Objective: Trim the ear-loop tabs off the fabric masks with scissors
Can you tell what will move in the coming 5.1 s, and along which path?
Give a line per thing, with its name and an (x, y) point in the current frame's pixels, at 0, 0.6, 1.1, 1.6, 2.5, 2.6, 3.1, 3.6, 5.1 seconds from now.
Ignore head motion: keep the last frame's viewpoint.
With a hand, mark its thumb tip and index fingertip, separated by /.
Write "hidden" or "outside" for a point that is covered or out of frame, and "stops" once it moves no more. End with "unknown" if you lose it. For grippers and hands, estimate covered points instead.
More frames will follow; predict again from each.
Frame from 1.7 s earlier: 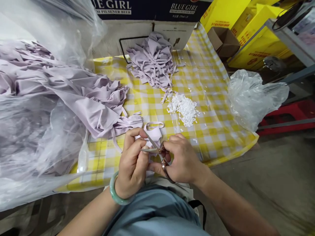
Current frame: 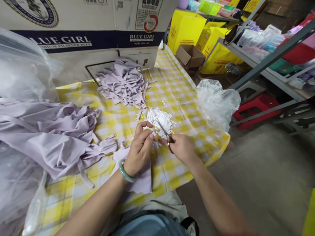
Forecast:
metal scissors: (168, 137) (135, 170) (126, 170) (128, 181) (132, 183) (133, 182) (146, 173) (112, 82) (217, 180)
lilac fabric mask: (137, 172) (114, 183) (98, 199) (90, 209) (106, 193) (109, 191) (122, 176) (94, 88) (109, 76)
lilac fabric mask: (59, 152) (59, 152) (59, 152) (59, 152) (59, 152) (59, 152) (59, 152) (59, 152) (144, 174)
left hand: (152, 133)/(157, 142) (111, 176)/(119, 177) (98, 181)/(112, 188) (102, 187)/(109, 207) (109, 192)/(115, 212) (110, 191)/(116, 211) (122, 193)/(118, 178) (82, 99)/(79, 81) (78, 155)/(80, 142)
right hand: (161, 140)/(172, 147) (127, 182)/(133, 168) (108, 182)/(118, 170) (112, 208)/(137, 186) (120, 210)/(145, 187) (123, 202)/(146, 186) (132, 193)/(136, 163) (111, 94)/(108, 84) (181, 186)/(191, 181)

